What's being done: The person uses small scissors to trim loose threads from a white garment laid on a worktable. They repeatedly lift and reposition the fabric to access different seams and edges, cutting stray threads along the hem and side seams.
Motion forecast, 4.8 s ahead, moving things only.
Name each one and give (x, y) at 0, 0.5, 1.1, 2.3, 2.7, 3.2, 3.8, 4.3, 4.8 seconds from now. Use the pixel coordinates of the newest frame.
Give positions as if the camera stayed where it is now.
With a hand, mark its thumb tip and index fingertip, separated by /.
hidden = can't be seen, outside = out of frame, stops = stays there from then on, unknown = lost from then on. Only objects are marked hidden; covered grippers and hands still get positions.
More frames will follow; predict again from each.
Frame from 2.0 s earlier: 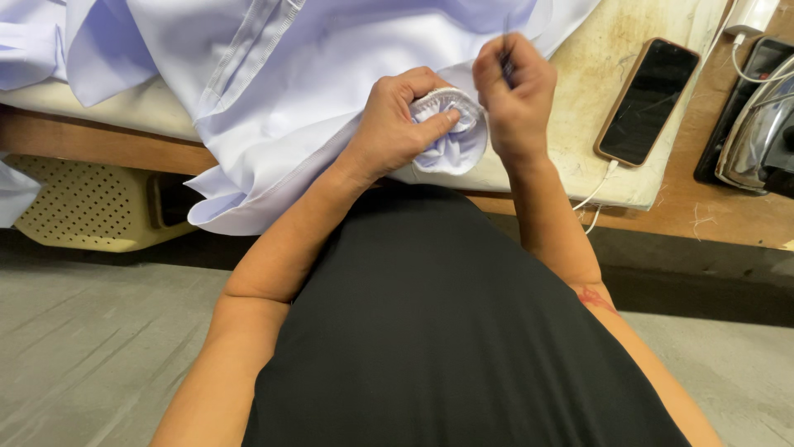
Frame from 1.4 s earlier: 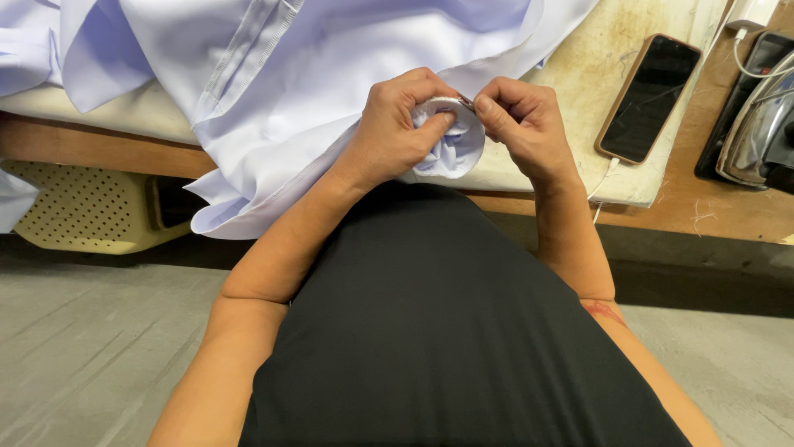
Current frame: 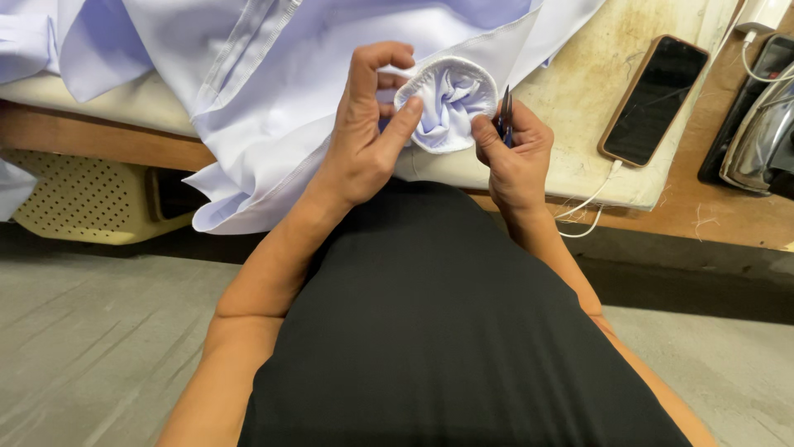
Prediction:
white lavender-tinted garment: (316, 75) (308, 82) (309, 78) (312, 79) (311, 83) (303, 85) (321, 79) (375, 47) (406, 35)
small blue-handled thread scissors: (505, 119) (481, 135) (538, 105) (465, 108) (463, 110) (480, 88) (494, 96) (501, 148) (519, 145)
left hand: (423, 102)/(416, 64) (406, 137)/(411, 96) (409, 144)/(406, 90) (443, 127)/(442, 115) (443, 131)/(445, 115) (425, 96)/(421, 69) (428, 148)/(429, 120) (449, 183)/(451, 148) (445, 139)/(451, 116)
right hand: (475, 118)/(476, 116) (452, 127)/(457, 130) (489, 106)/(487, 125) (473, 102)/(477, 125) (473, 103)/(476, 126) (453, 108)/(455, 96) (462, 102)/(466, 100) (476, 156)/(464, 146) (485, 168)/(484, 148)

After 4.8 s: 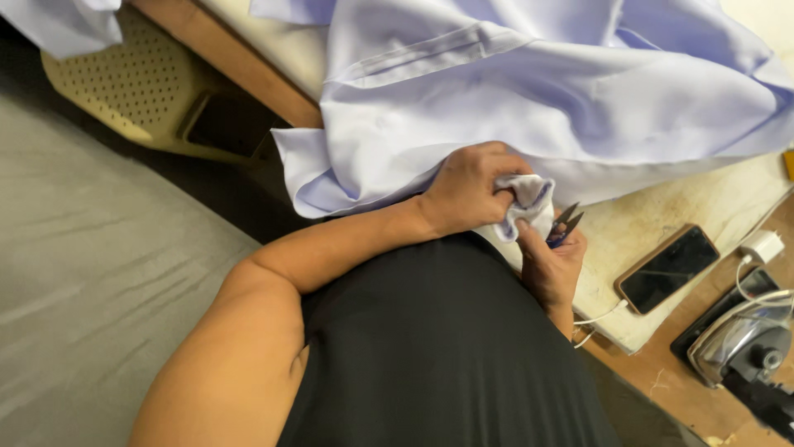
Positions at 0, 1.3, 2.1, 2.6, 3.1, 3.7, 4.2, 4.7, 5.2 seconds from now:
white lavender-tinted garment: (521, 93) (478, 80) (499, 37) (498, 37) (473, 65) (465, 21) (483, 70) (519, 12) (494, 17)
small blue-handled thread scissors: (562, 228) (522, 7) (480, 68) (468, 64) (557, 109) (431, 65) (508, 163) (741, 143) (563, 136)
left hand: (512, 192)/(529, 177) (454, 49)/outside (438, 43)/(446, 37) (431, 32)/(448, 18) outside (337, 82)/(345, 23) (348, 159)/(371, 121) outside (366, 65)/outside
right hand: (523, 232)/(530, 216) (495, 33)/(516, 6) (464, 64)/(484, 80) (454, 53)/(481, 84) (525, 100)/(548, 103) (430, 63)/(429, 28) (491, 183)/(511, 136) (713, 128)/(746, 108) (537, 135)/(588, 99)

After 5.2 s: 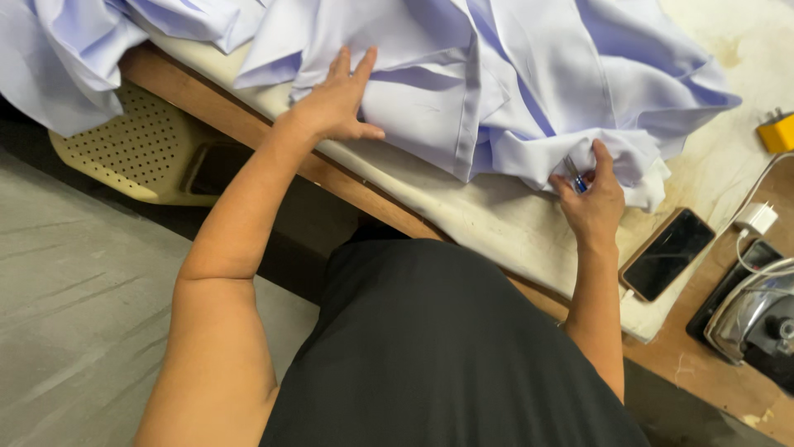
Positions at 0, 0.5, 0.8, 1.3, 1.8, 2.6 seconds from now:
white lavender-tinted garment: (496, 81) (466, 90) (463, 87) (492, 73) (525, 93) (507, 119)
small blue-handled thread scissors: (578, 179) (575, 186) (583, 193) (722, 198) (666, 197) (667, 214)
left hand: (382, 143)/(372, 47) (418, 141)/(418, 141) (411, 115)/(457, 101) (449, 90)/(481, 5) (496, 141)/(530, 113) outside/(519, 10)
right hand: (552, 179)/(598, 143) (571, 187)/(587, 157) (582, 194)/(590, 180) (707, 179)/(731, 182) (635, 183)/(648, 181) (653, 196)/(653, 189)

